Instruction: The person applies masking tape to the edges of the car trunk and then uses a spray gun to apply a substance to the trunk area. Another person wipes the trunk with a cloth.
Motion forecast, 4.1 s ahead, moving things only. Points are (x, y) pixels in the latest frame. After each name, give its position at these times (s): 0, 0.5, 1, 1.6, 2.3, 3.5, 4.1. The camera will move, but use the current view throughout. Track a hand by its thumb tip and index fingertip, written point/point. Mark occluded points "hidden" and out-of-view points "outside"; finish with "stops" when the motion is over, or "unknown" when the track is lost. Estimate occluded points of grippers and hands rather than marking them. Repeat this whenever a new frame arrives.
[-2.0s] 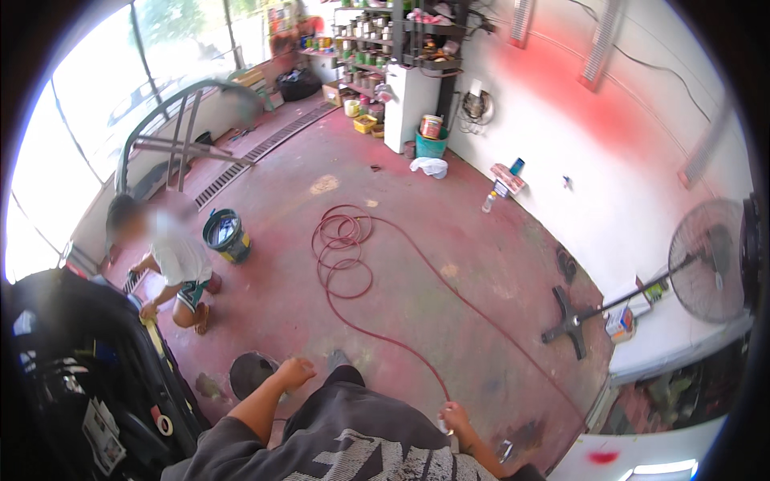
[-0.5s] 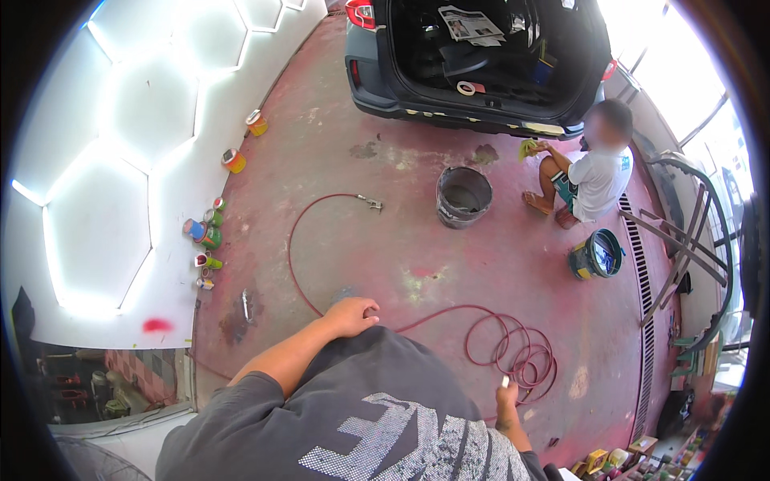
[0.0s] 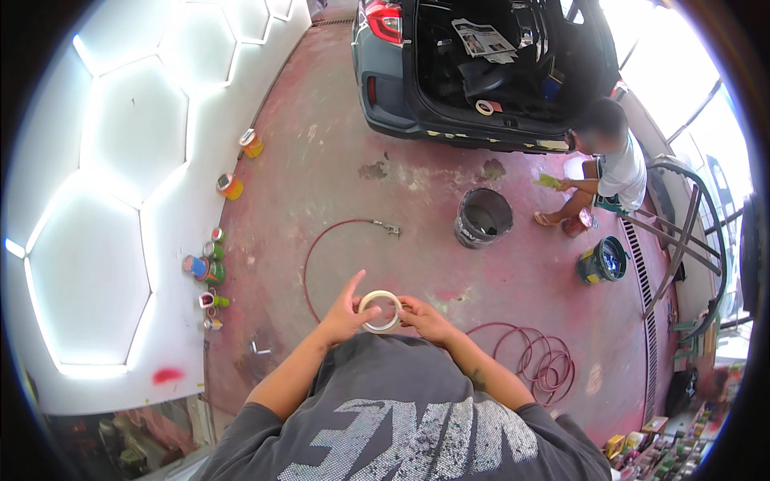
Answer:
masking tape roll: (380, 311) hidden hidden (331, 149) (335, 143) hidden hidden
metal air spray gun: (390, 228) (390, 228) (390, 228) (390, 228) (396, 231) (564, 171) (606, 108)
red air hose: (535, 358) (535, 358) (535, 358) (535, 358) (347, 220) (593, 192) (585, 118)
left hand: (378, 308)/(364, 276) (323, 221)/(332, 220) (312, 148)/(310, 158) (336, 169)/(340, 161) (335, 166)/(341, 161) (406, 144)/(402, 145) (490, 103)/(486, 107)
right hand: (398, 312)/(390, 302) (466, 347)/(468, 352) (409, 189)/(412, 190) (387, 220)/(385, 222) (390, 224)/(387, 230) (564, 162)/(562, 169) (604, 103)/(601, 105)

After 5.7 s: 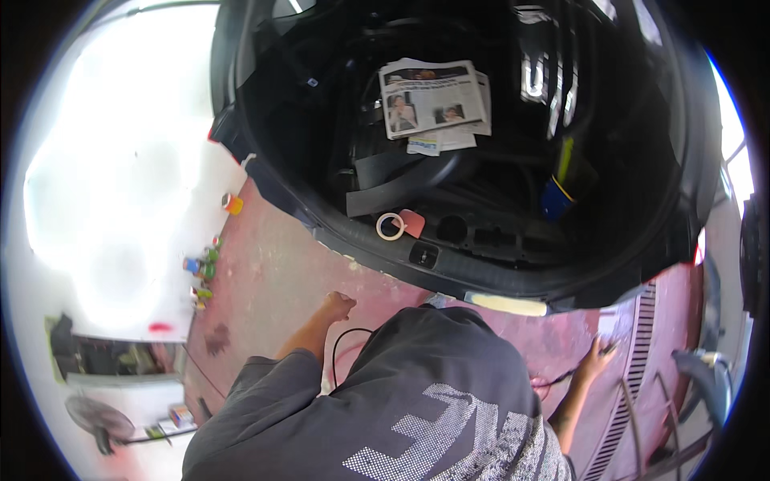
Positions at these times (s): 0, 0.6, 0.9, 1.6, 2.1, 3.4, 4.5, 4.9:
masking tape roll: hidden hidden hidden hidden (566, 256) (602, 304) (586, 255) (581, 249)
metal air spray gun: (608, 349) (578, 384) (572, 347) (572, 355) (487, 459) (483, 466) (407, 464) (399, 453)
red air hose: (547, 385) (357, 351) (515, 391) (519, 389) outside outside outside outside
left hand: (356, 302)/(351, 309) (370, 321)/(365, 328) (355, 291)/(352, 293) (360, 287)/(359, 287) (567, 286)/(581, 256) (620, 303)/(620, 258) (597, 296)/(617, 255) (598, 285)/(611, 251)
right hand: (595, 343)/(609, 344) (567, 378)/(569, 374) (569, 339)/(571, 347) (569, 350)/(576, 349) (486, 452)/(491, 454) (481, 459)/(487, 462) (409, 453)/(414, 459) (405, 448)/(406, 454)

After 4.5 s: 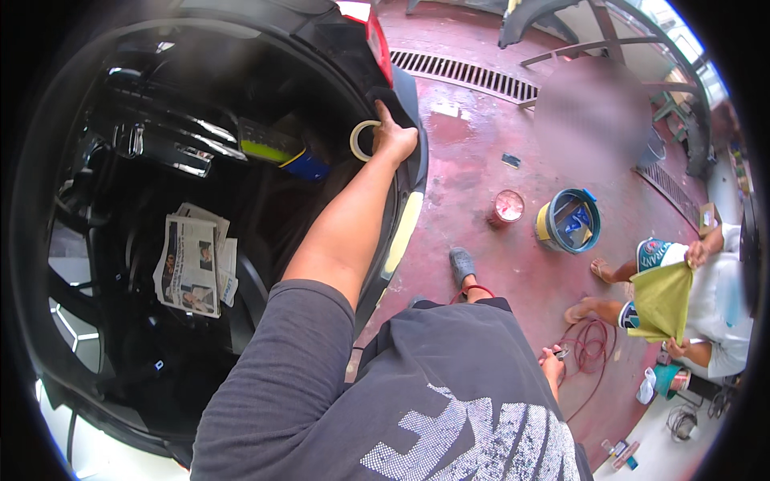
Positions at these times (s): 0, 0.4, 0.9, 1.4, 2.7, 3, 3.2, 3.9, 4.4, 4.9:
masking tape roll: (365, 141) (361, 143) (371, 138) (382, 132) (338, 381) (346, 319) hidden hidden hidden hidden
metal air spray gun: (559, 354) (545, 361) (545, 354) (555, 349) (445, 229) (394, 255) (357, 286) (346, 319) (419, 310) (551, 304)
red air hose: (590, 345) (592, 373) (573, 382) hidden hidden hidden hidden (386, 322) (428, 345) (477, 369)
left hand: (410, 134)/(373, 103) (402, 129)/(372, 108) (401, 115)/(365, 103) (425, 114)/(378, 93) (336, 356)/(343, 357) (377, 331)/(369, 310) (406, 297)/(405, 282) (377, 321)/(379, 330) (430, 349)/(437, 335) (342, 380)/(341, 376)
right hand: (548, 350)/(556, 345) (541, 355)/(549, 353) (537, 347)/(545, 344) (584, 340)/(591, 337) (440, 233)/(448, 225) (383, 266)/(397, 243) (376, 302)/(374, 269) (381, 306)/(392, 318) (402, 330)/(412, 296) (541, 309)/(537, 295)

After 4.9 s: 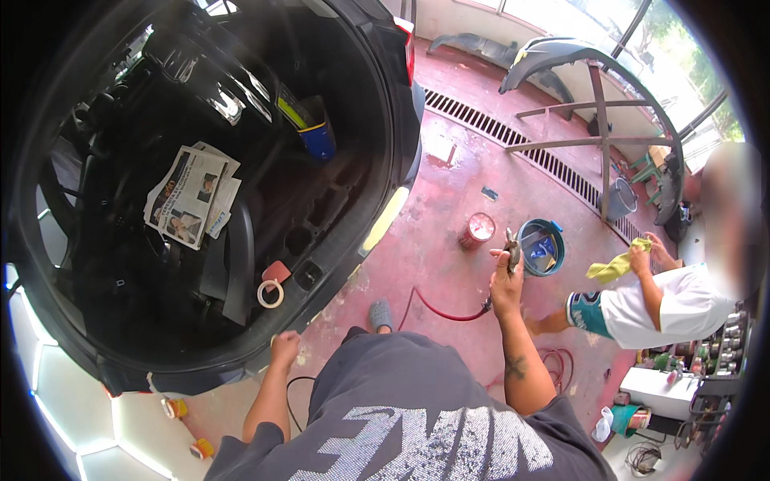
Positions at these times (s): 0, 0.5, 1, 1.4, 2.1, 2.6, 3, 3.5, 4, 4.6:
metal air spray gun: (513, 253) (464, 158) (412, 101) (421, 130) (416, 178) (408, 183) (424, 183) (421, 190) (433, 117) (422, 131)
red air hose: (443, 314) (444, 253) (433, 188) (448, 185) (431, 212) (409, 222) (418, 224) (417, 221) (448, 173) (449, 192)
left hand: (301, 338)/(300, 336) (304, 368)/(305, 368) (283, 325)/(285, 324) (322, 352)/(323, 350) (347, 348)/(341, 347) (347, 367)/(341, 368) (339, 356)/(333, 358) (329, 342)/(325, 345) (331, 327)/(330, 332) (366, 355)/(362, 362)
right hand: (503, 252)/(500, 248) (454, 160)/(453, 164) (404, 109)/(414, 112) (418, 133)/(425, 135) (415, 184)/(419, 183) (407, 191)/(412, 191) (421, 192)/(426, 193) (415, 195)/(420, 197) (429, 126)/(433, 126) (421, 142)/(424, 141)

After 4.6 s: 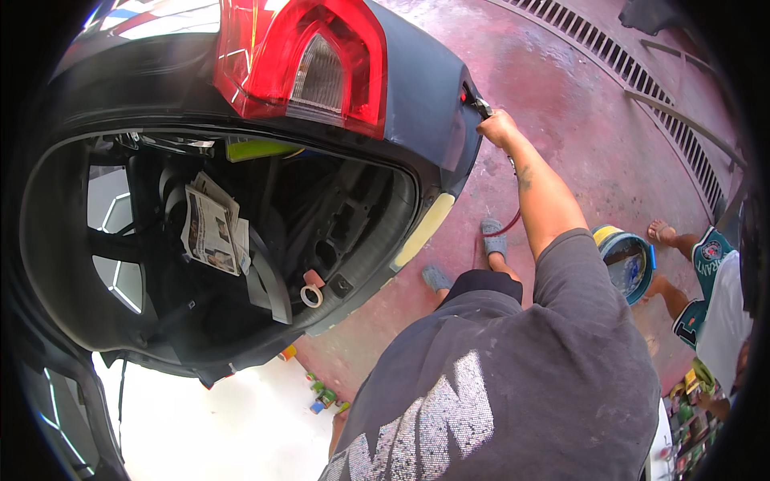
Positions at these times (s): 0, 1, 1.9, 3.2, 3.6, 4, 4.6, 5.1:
metal air spray gun: (482, 108) (481, 107) (475, 202) (428, 391) (393, 411) (359, 405) (375, 424) (389, 430)
red air hose: (505, 227) (502, 224) (482, 289) (415, 372) (414, 447) (384, 453) (393, 456) (417, 459)
left hand: (357, 407)/(358, 403) (353, 400)/(351, 394) (351, 390)/(343, 377) (320, 399)/(323, 397) (295, 389)/(297, 387) (300, 389)/(302, 388) (300, 387)/(302, 386) (300, 379)/(302, 378)
right hand: (480, 129)/(485, 127) (479, 128)/(483, 126) (470, 217)/(477, 204) (422, 394)/(430, 393) (385, 407)/(393, 406) (352, 405)/(360, 400) (369, 421)/(375, 419) (381, 428)/(386, 426)

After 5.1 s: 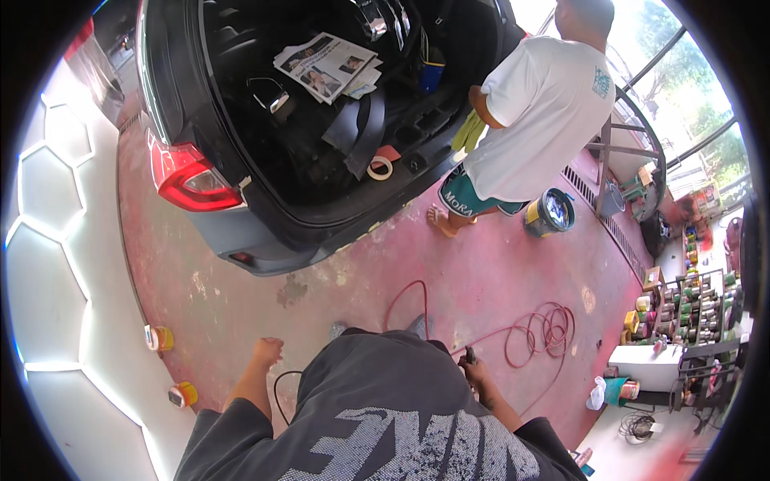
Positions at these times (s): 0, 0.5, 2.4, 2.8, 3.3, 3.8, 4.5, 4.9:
metal air spray gun: (470, 356) (465, 359) (541, 388) (614, 404) (694, 351) (703, 274) (695, 191) (687, 159)
red air hose: (541, 333) (534, 335) (574, 330) (601, 327) (633, 283) (658, 251) (661, 183) (659, 154)
left hand: (282, 342)/(282, 345) (281, 338)/(283, 340) (458, 304)/(451, 307) (489, 287)/(479, 288) (532, 261)/(526, 263) (570, 209)/(565, 212) (603, 234)/(599, 238) (610, 206)/(605, 209)
right hand: (459, 360)/(460, 361) (456, 365)/(457, 364) (543, 379)/(533, 384) (623, 397)/(617, 393) (697, 342)/(697, 344) (706, 268)/(705, 271) unknown

